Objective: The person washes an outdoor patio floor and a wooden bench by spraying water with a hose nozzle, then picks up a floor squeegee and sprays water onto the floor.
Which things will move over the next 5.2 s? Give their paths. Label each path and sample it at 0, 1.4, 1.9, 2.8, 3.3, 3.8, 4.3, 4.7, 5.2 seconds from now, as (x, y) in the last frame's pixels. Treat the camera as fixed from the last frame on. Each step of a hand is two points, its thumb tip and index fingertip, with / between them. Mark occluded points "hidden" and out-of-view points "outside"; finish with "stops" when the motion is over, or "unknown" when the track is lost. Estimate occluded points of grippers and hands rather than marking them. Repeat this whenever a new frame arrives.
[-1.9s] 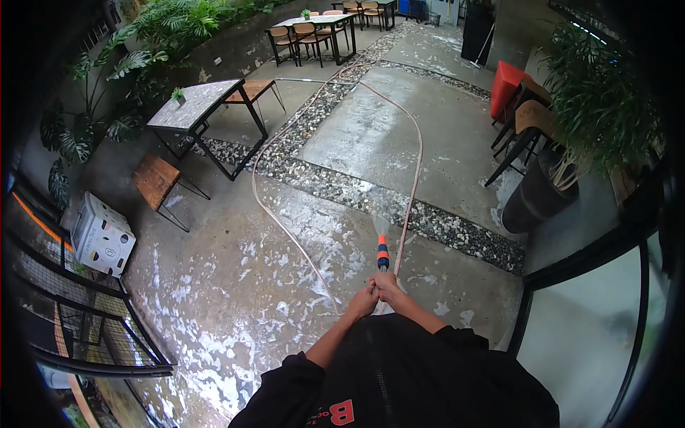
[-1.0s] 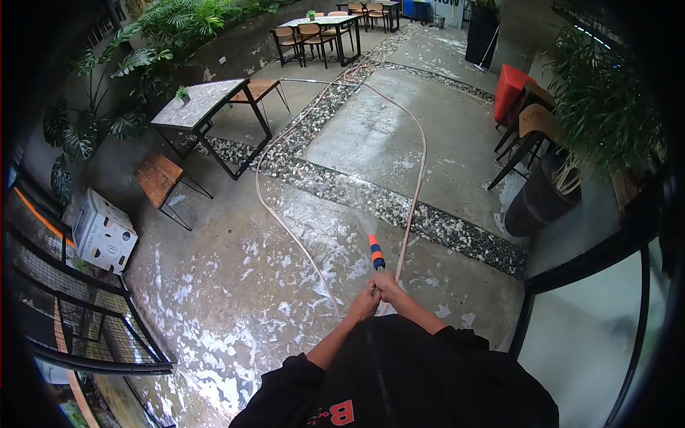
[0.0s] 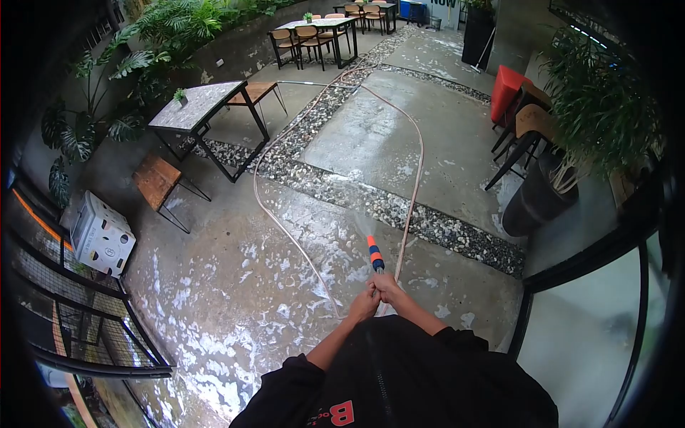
hose with orange and blue spray nozzle: (375, 254) (363, 249) (361, 250) (371, 248) (388, 246) (455, 262) (495, 287) (509, 309) (551, 328)
left hand: (380, 290)/(377, 288) (379, 289)/(376, 288) (379, 289)/(377, 290) (378, 289)/(376, 290) (384, 289)/(383, 287) (430, 296)/(426, 291) (399, 313)/(396, 304) (367, 309)/(365, 302) (460, 319)/(449, 315)
right hand: (369, 276)/(369, 281) (367, 276)/(368, 277) (367, 273)/(366, 280) (370, 276)/(368, 277) (378, 274)/(380, 273) (433, 275)/(435, 278) (493, 291)/(490, 299) (509, 318)/(505, 319) (546, 346)/(548, 342)

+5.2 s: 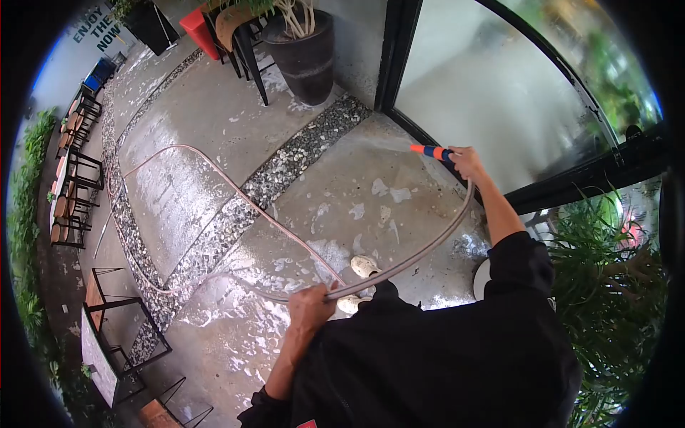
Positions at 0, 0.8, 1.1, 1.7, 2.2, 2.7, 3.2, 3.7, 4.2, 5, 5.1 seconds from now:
hose with orange and blue spray nozzle: (432, 152) (421, 184) (333, 209) (285, 247) (279, 217) (232, 224) (248, 199) (252, 180) (224, 200) (220, 214) (222, 213)
left hand: (336, 286)/(323, 299) (335, 303)/(327, 312) (292, 336)/(293, 346) (336, 342)/(346, 344) (396, 280)/(403, 281) (349, 195)/(355, 197) (324, 131)/(327, 137) (310, 84)/(312, 85) (278, 95)/(282, 96) stops
right hand: (452, 156)/(449, 148) (450, 181)/(447, 177) (367, 186)/(364, 182) (297, 216)/(295, 216) (284, 197)/(285, 197) (231, 214)/(233, 211) (240, 202)/(240, 199) (242, 187)/(243, 182) (216, 202)/(219, 198) (214, 213)/(219, 207) (215, 212)/(221, 207)

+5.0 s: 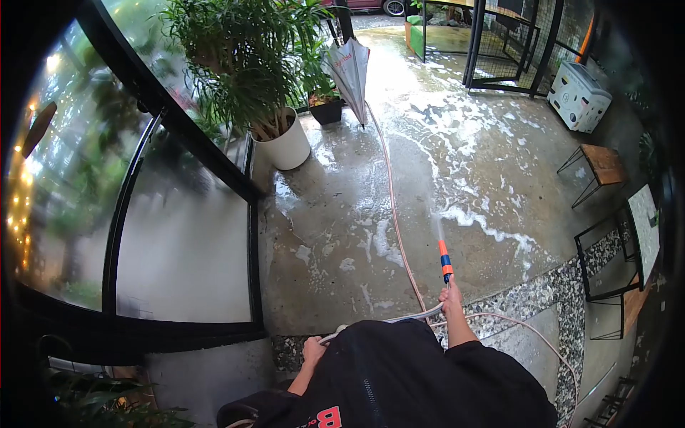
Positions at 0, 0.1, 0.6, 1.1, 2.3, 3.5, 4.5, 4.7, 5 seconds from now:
hose with orange and blue spray nozzle: (445, 261) (443, 259) (434, 253) (433, 254) (436, 287) (448, 265) (452, 276) (454, 300) (461, 319)
left hand: (329, 343)/(323, 344) (326, 343)/(320, 344) (316, 344)/(311, 346) (314, 344)/(309, 345) (309, 342)/(305, 343) (318, 344)/(313, 344) (333, 344)/(328, 345) (338, 344)/(331, 344) (344, 345)/(337, 345)
right hand: (454, 274)/(448, 283) (452, 272)/(446, 281) (443, 269)/(437, 274) (444, 271)/(436, 280) (445, 297)/(438, 305) (455, 282)/(447, 288) (462, 281)/(457, 289) (461, 300)/(458, 307) (466, 318)/(463, 322)

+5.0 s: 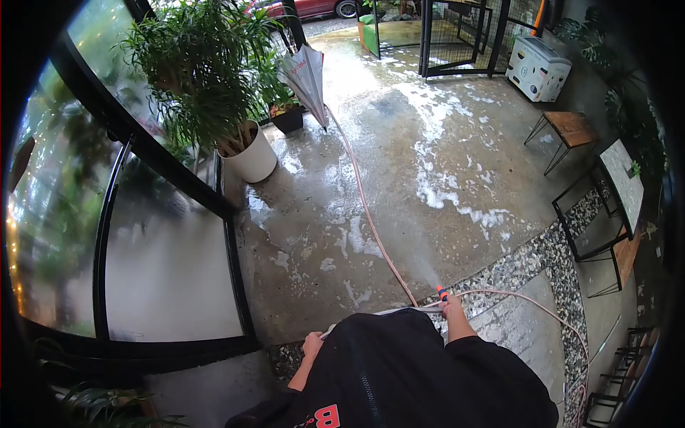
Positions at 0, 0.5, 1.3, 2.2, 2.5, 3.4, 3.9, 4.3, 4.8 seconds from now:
hose with orange and blue spray nozzle: (442, 293) (457, 284) hidden (461, 274) (462, 258) (491, 213) (495, 222) (501, 236) (543, 265)
left hand: (330, 337)/(323, 338) (343, 339)/(337, 337) (324, 144)/(328, 128) (341, 349)/(353, 332) outside (610, 321)/(619, 318) (602, 323)/(615, 325) (571, 288)/(551, 280) (508, 223)/(505, 232)
right hand: (448, 292)/(446, 297) (465, 290)/(461, 296) unknown

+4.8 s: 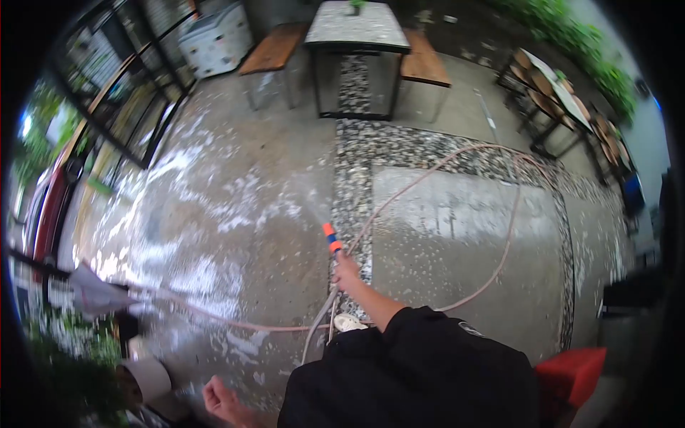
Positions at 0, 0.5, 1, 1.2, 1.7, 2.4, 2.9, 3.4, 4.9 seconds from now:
hose with orange and blue spray nozzle: (333, 239) (338, 276) (337, 297) (341, 286) (349, 242) (345, 236) (443, 251) (528, 263) (605, 271)
left hand: (210, 383)/(217, 390) (326, 340)/(325, 331) (335, 354)/(341, 352) (342, 344)/(346, 344) (360, 282)/(378, 297) (351, 254)/(349, 253) (440, 265)/(436, 269) (522, 276)/(518, 278) (604, 278)/(603, 277)
right hand: (339, 251)/(338, 256) (343, 286)/(337, 289) (325, 302)/(325, 300) (335, 299)/(334, 292) (359, 263)/(349, 253) (500, 379)/(495, 379) (474, 411)/(472, 410) (551, 371)/(550, 370) (609, 350)/(608, 350)

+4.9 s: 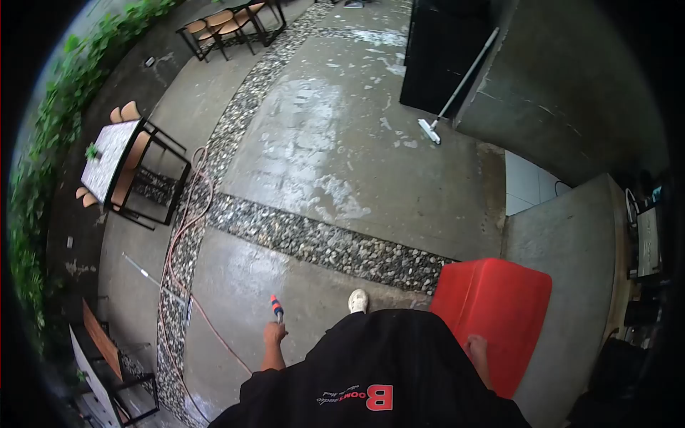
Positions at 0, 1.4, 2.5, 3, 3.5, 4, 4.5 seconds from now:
hose with orange and blue spray nozzle: (276, 306) (381, 99) (410, 105) (388, 108) (349, 129) (325, 130) (294, 136)
white long-handled floor squeegee: (464, 81) (469, 81) (471, 107) (465, 125) (344, 107) (408, 123) (321, 115)
left hand: (283, 328)/(279, 331) (400, 108)/(394, 113) (432, 113)/(425, 117) (411, 115)/(406, 120) (374, 134)/(368, 139) (353, 133)/(347, 140) (320, 136)/(313, 141)
right hand: (470, 338)/(468, 337) (481, 39)/(474, 35) (508, 69)/(500, 68) (509, 84)/(502, 84) (381, 73)/(375, 73) (456, 70)/(447, 69) (353, 77)/(341, 76)

